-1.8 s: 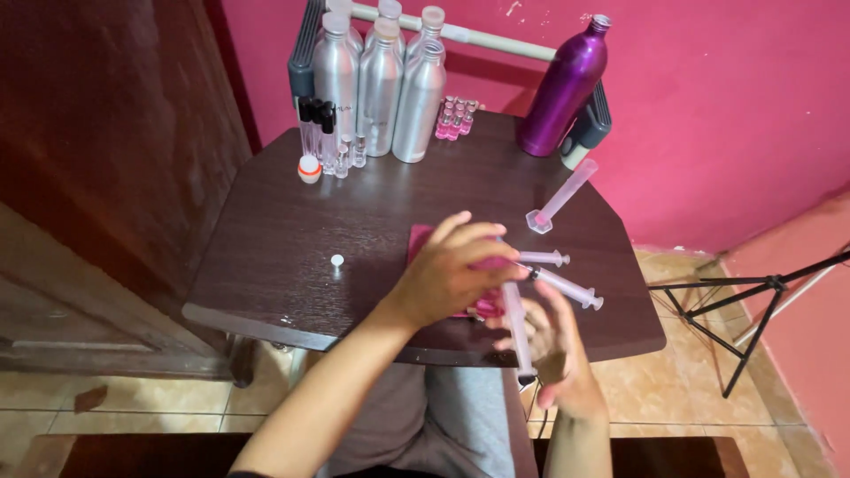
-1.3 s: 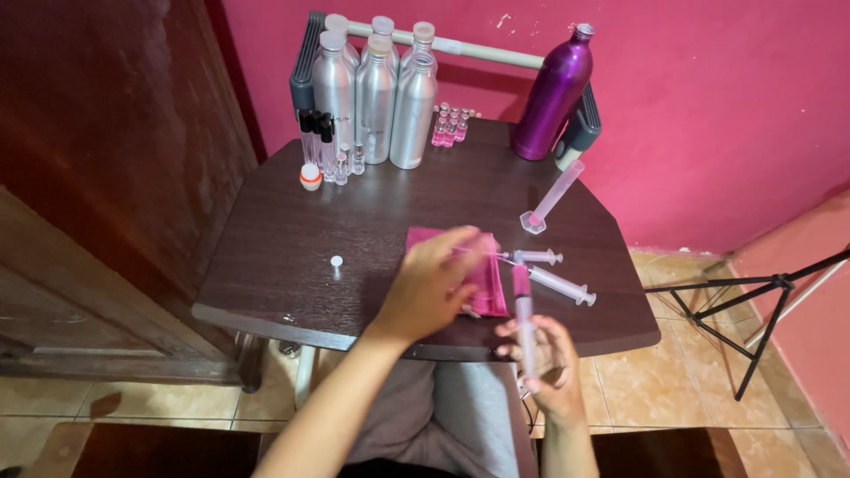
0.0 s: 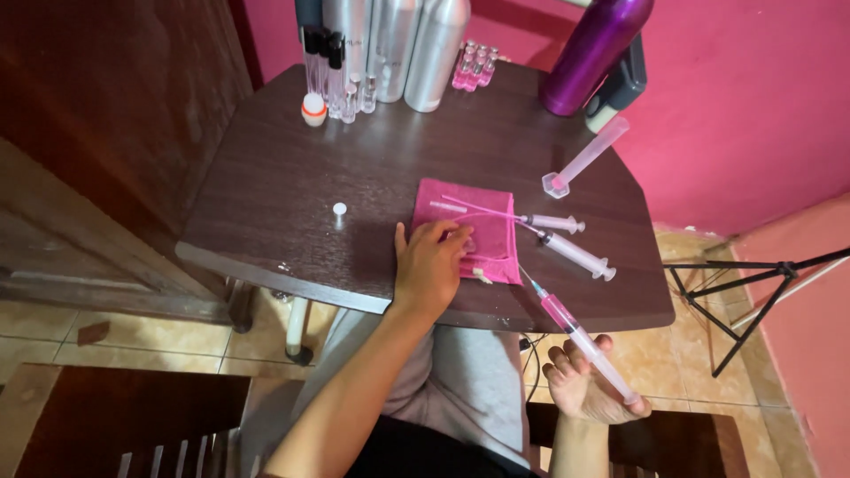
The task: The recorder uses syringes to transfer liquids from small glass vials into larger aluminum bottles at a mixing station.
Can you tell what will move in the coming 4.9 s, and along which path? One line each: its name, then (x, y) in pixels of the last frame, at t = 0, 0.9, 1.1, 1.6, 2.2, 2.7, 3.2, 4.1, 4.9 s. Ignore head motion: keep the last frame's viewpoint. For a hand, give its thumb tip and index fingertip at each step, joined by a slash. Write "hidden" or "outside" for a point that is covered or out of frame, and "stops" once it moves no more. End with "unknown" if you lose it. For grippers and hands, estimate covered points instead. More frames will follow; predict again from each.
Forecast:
clear syringe with needle: (578, 335) (552, 321) (550, 319) (553, 301) (553, 285) (553, 275) stops
right hand: (633, 402)/(603, 341) (610, 373)/(570, 319) (606, 369)/(567, 318) (618, 344)/(569, 298) (633, 321)/(581, 276) (636, 297)/(581, 261) (633, 296)/(582, 262) (625, 292)/(581, 261) (622, 292)/(582, 261)

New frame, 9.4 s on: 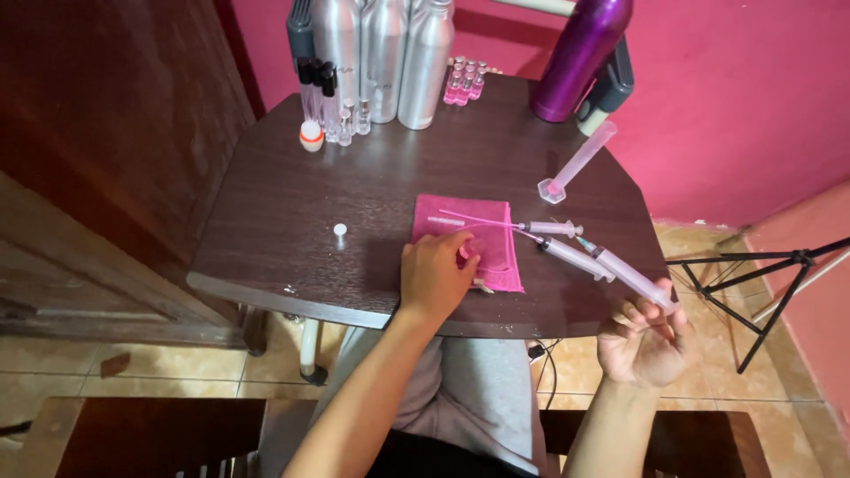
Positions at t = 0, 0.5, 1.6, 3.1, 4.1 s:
clear syringe with needle: (630, 276) (634, 284) (559, 247) (515, 208) (498, 220)
clear needle cap: (446, 220) (446, 220) (456, 218) (463, 205) (450, 216)
left hand: (476, 262)/(471, 242) (464, 257)/(457, 235) (439, 214)/(442, 206) (449, 205)/(451, 200) (398, 340)/(399, 318)
right hand: (683, 311)/(667, 276) (690, 322)/(677, 286) (611, 249)/(587, 240) (530, 218)/(537, 192) (590, 288)/(596, 267)

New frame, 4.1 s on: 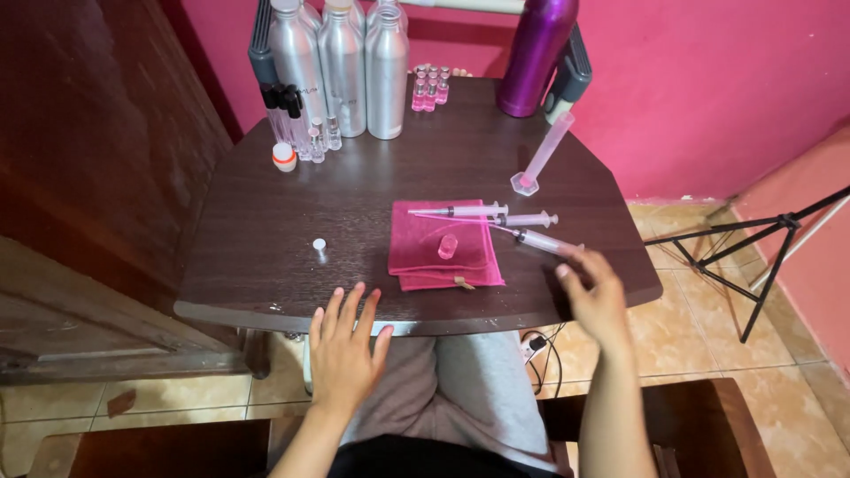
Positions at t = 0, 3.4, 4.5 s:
plastic graduated cylinder: (545, 153) (545, 153) (591, 113)
left hand: (392, 338)/(391, 316) (298, 476)/(301, 467) (392, 294)/(389, 269)
right hand: (572, 269)/(576, 248) (626, 436)/(626, 430) (585, 126)/(601, 112)

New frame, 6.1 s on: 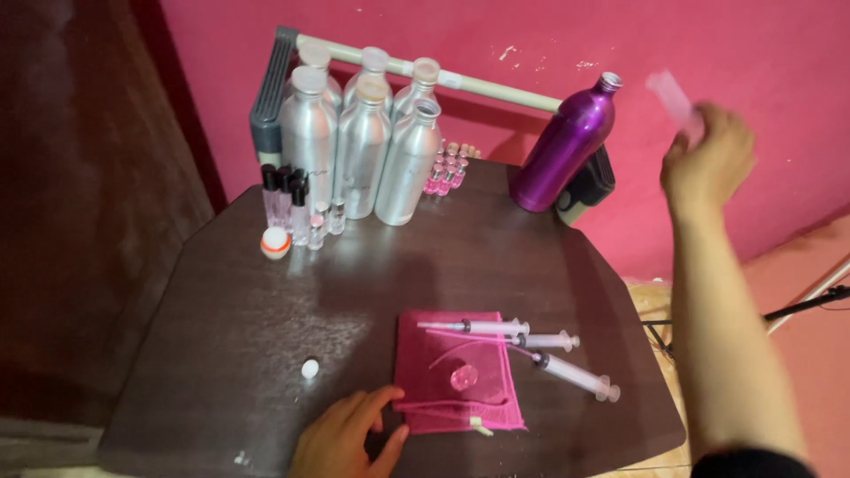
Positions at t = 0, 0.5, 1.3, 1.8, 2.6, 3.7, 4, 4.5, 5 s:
small glass vial: (464, 377) (464, 377) (464, 377) (464, 377) (464, 377) (464, 377) (481, 358) (472, 349) (474, 347)
plastic graduated cylinder: (691, 122) (602, 264) (601, 272) stops
silver vial cap with pale top: (309, 369) (325, 356) (348, 335) (354, 337) (364, 339) stops
small clear vial stopper: hidden hidden hidden hidden hidden (494, 404) (496, 344) (482, 351) (485, 345)
left hand: (398, 434)/(398, 392) (368, 381)/(357, 346) (330, 299)/(351, 318) (378, 332)/(358, 324) outside/(486, 409) (476, 404)/(475, 394) (491, 374)/(471, 350) (478, 360)/(469, 342) (480, 358)/(469, 336)
right hand: (697, 138)/(698, 109) (578, 277)/(603, 254) (570, 398)/(588, 377) (569, 398)/(588, 377) outside/(476, 461) (496, 403)/(498, 400) (501, 349)/(497, 342) (493, 351)/(493, 355) (495, 340)/(491, 346)

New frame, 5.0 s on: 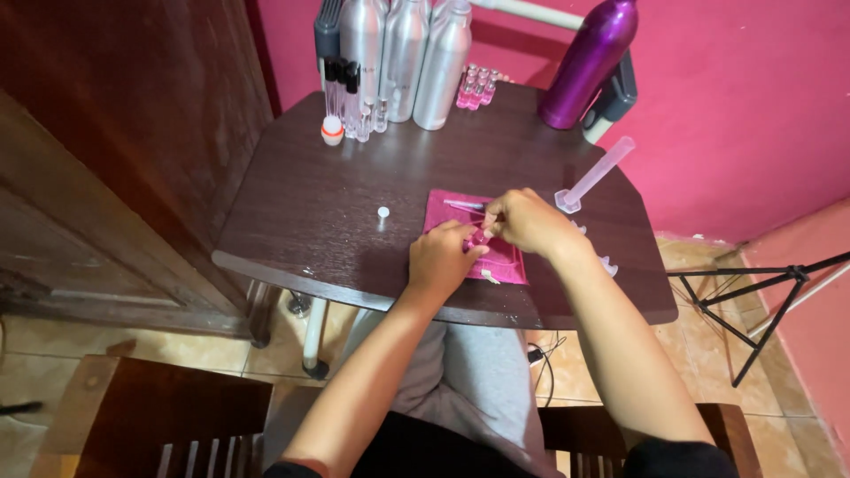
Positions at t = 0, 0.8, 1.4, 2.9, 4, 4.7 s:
small glass vial: (477, 239) (475, 244) (474, 239) (492, 249) (502, 151) (496, 128)
silver vial cap with pale top: (382, 215) (386, 220) (469, 209) (485, 247) (508, 142) hidden
left hand: (483, 252)/(475, 235) (387, 227)/(382, 211) (471, 213)/(483, 201) (491, 251)/(493, 237) (428, 235)/(431, 176) (407, 216)/(411, 192)
right hand: (494, 230)/(490, 235) (485, 245)/(481, 239) (472, 253)/(476, 234) (500, 238)/(487, 247) (498, 156)/(503, 143) (489, 130)/(509, 109)

